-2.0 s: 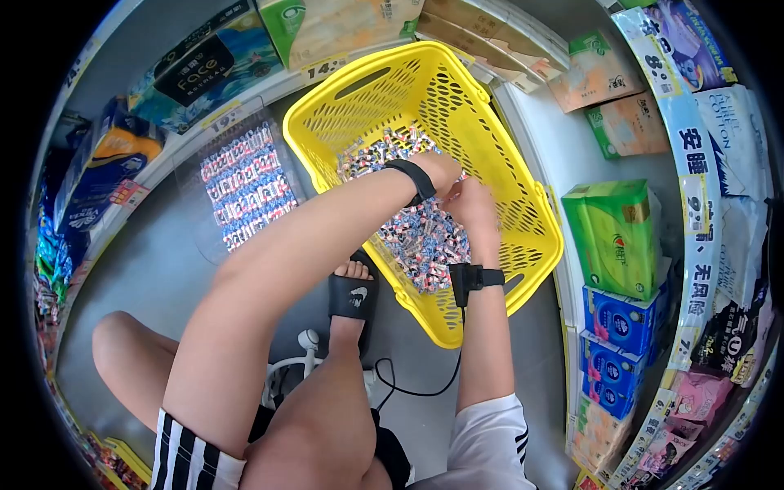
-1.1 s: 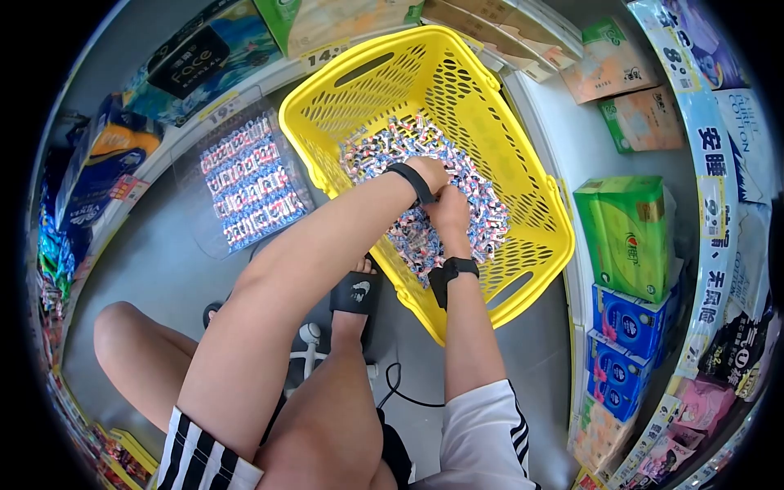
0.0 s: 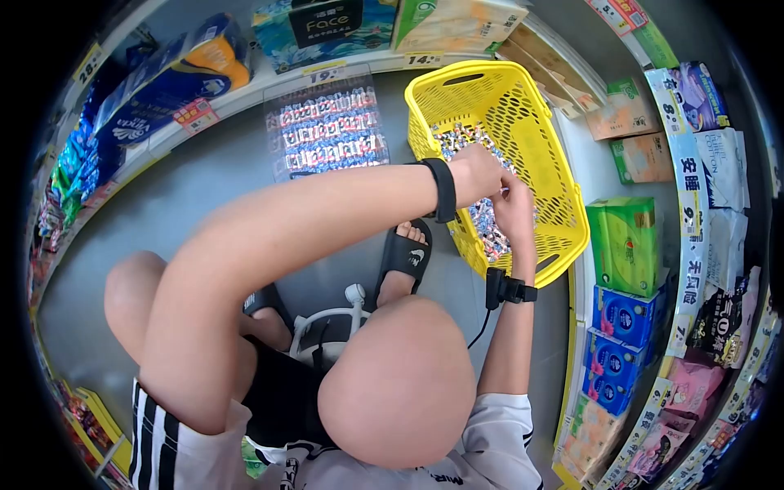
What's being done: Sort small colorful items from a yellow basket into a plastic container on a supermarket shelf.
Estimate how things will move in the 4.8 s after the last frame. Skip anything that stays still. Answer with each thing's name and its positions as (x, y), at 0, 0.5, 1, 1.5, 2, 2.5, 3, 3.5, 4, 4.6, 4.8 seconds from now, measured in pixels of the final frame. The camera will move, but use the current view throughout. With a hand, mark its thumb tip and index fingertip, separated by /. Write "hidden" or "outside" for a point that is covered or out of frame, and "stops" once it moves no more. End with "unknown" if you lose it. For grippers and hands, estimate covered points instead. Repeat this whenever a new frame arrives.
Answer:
small blue-and-white wrapped candy: (503, 192) (432, 158) (385, 156) (359, 166) (357, 164) (354, 163) (354, 159) (359, 144) (365, 144) (363, 144) hidden
left hand: (476, 185)/(478, 182) (396, 165)/(416, 153) (355, 160)/(362, 152) (343, 159)/(349, 153) (339, 176)/(347, 152) (343, 183)/(346, 172) (349, 177)/(348, 168) (353, 170)/(357, 141) (356, 170)/(361, 145) (354, 172)/(360, 145) (352, 172)/(356, 150)
right hand: (491, 185)/(490, 175) (425, 167)/(426, 156) (382, 158)/(384, 146) (356, 167)/(362, 160) (362, 171)/(364, 171) (362, 166)/(366, 167) (361, 171)/(366, 163) (358, 162)/(367, 139) (358, 162)/(365, 149) (359, 162)/(364, 155) (360, 159)/(362, 156)

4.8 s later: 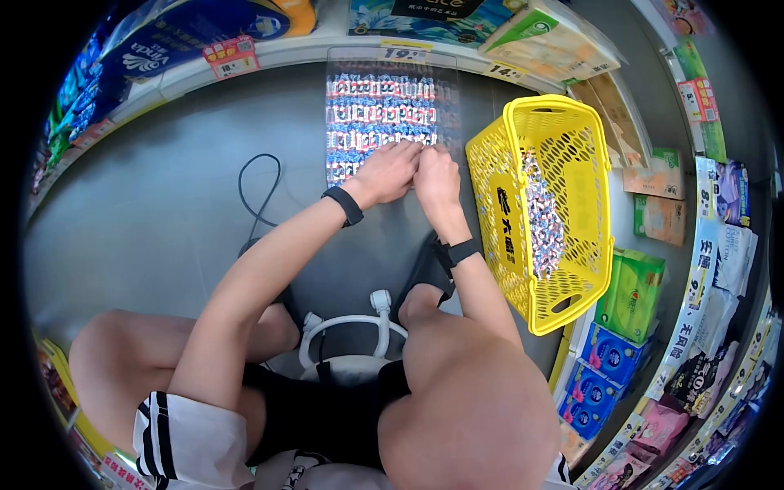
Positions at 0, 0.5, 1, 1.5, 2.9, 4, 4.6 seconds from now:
small blue-and-white wrapped candy: hidden hidden hidden hidden hidden (543, 184) (447, 156)
left hand: (414, 173)/(424, 149) (483, 223)/(478, 216) (545, 231)/(562, 227) (554, 226)/(560, 229) (544, 225)/(534, 214) (535, 171)/(537, 166) (444, 154)/(450, 137)
right hand: (424, 161)/(426, 157) (512, 192)/(504, 176) (567, 223)/(558, 210) (545, 237)/(542, 223) (539, 236)/(527, 219) (552, 192)/(555, 179) (449, 168)/(454, 158)

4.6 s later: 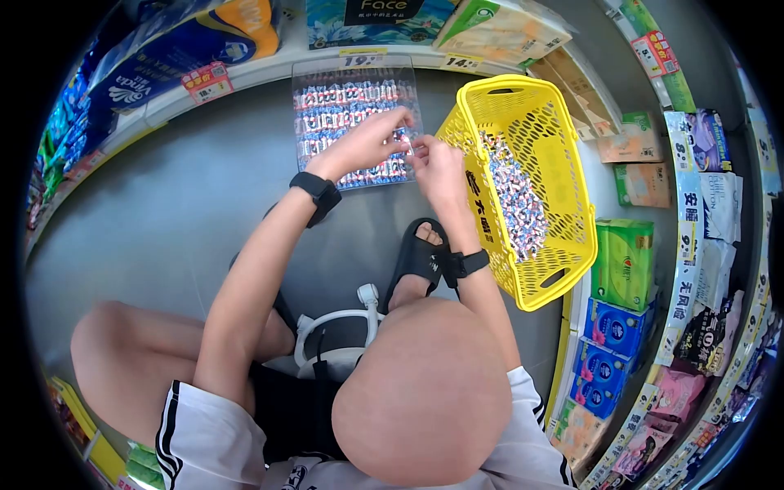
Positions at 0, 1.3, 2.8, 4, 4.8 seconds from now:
small blue-and-white wrapped candy: (408, 145) (393, 169) hidden hidden hidden
left hand: (405, 142)/(408, 126) (385, 191)/(389, 166) (349, 138)/(335, 108) (349, 152)/(342, 119) (343, 151)/(341, 119)
right hand: (411, 155)/(415, 145) (399, 172)/(401, 171) (354, 136)/(356, 103) (356, 154)/(360, 113) (357, 154)/(359, 113)

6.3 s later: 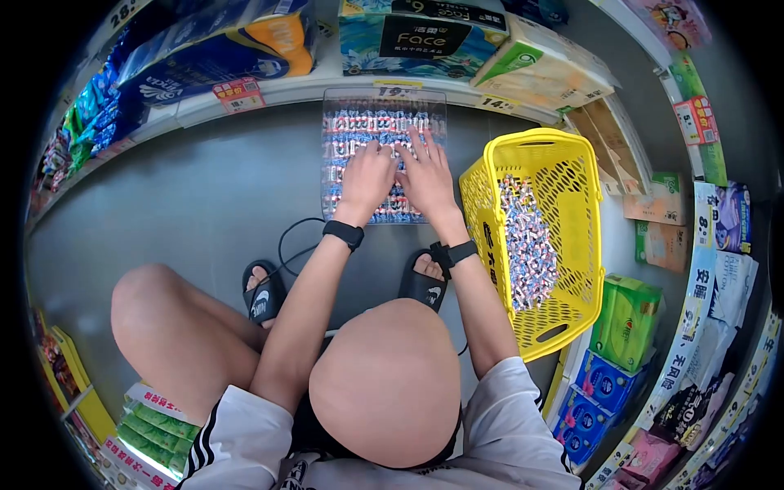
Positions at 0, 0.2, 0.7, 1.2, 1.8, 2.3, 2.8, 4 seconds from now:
left hand: (394, 160)/(387, 150) (413, 154)/(407, 150) (501, 170)/(493, 164) (524, 180)/(514, 176) (511, 202)/(509, 202) (504, 203)/(502, 199) (509, 202)/(514, 203) (403, 151)/(407, 136)
right hand: (401, 168)/(400, 141) (416, 168)/(416, 142) (512, 176)/(517, 161) (532, 206)/(536, 197) (505, 236)/(498, 222) (503, 232)/(497, 213) (521, 223)/(515, 202) (407, 158)/(412, 146)

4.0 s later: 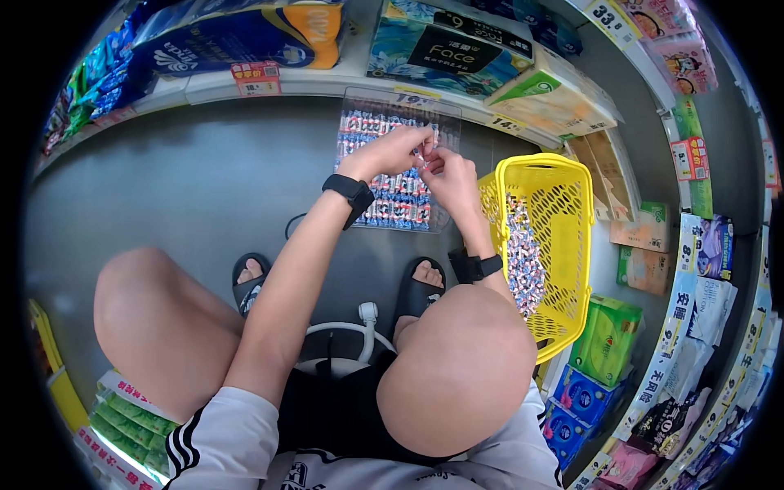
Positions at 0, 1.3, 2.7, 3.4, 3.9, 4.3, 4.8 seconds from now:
small blue-and-white wrapped candy: (420, 159) (346, 126) (346, 124) (347, 119) (349, 120) hidden hidden
left hand: (420, 160)/(426, 145) (375, 162)/(357, 136) (378, 157)/(356, 133) (378, 168)/(358, 134) (380, 165)/(365, 133) (430, 152)/(427, 152) (531, 226)/(530, 220)
right hand: (424, 166)/(429, 156) (360, 130)/(350, 117) (367, 133)/(348, 118) (371, 137)/(351, 123) (384, 130)/(374, 121) (441, 148)/(432, 135) (549, 228)/(547, 214)

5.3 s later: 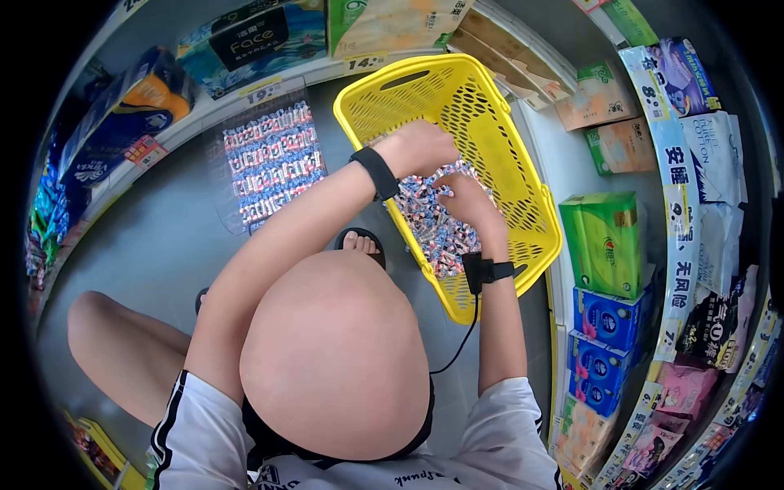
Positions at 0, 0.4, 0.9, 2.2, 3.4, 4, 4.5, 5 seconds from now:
small blue-and-white wrapped candy: hidden hidden hidden (308, 128) (237, 134) (233, 141) stops
left hand: (432, 154)/(432, 154) (421, 187)/(424, 180) (420, 191)/(415, 187) (303, 133)/(294, 113) (248, 162)/(227, 145) (251, 165)/(224, 144) (257, 167)/(225, 145) (256, 168)/(226, 148)
right hand: (444, 195)/(437, 183) (416, 213)/(422, 200) (428, 213)/(420, 205) (322, 125)/(314, 122) (234, 138)/(238, 127) (236, 133)/(231, 133) (235, 137)/(232, 136) (233, 142)/(230, 141)

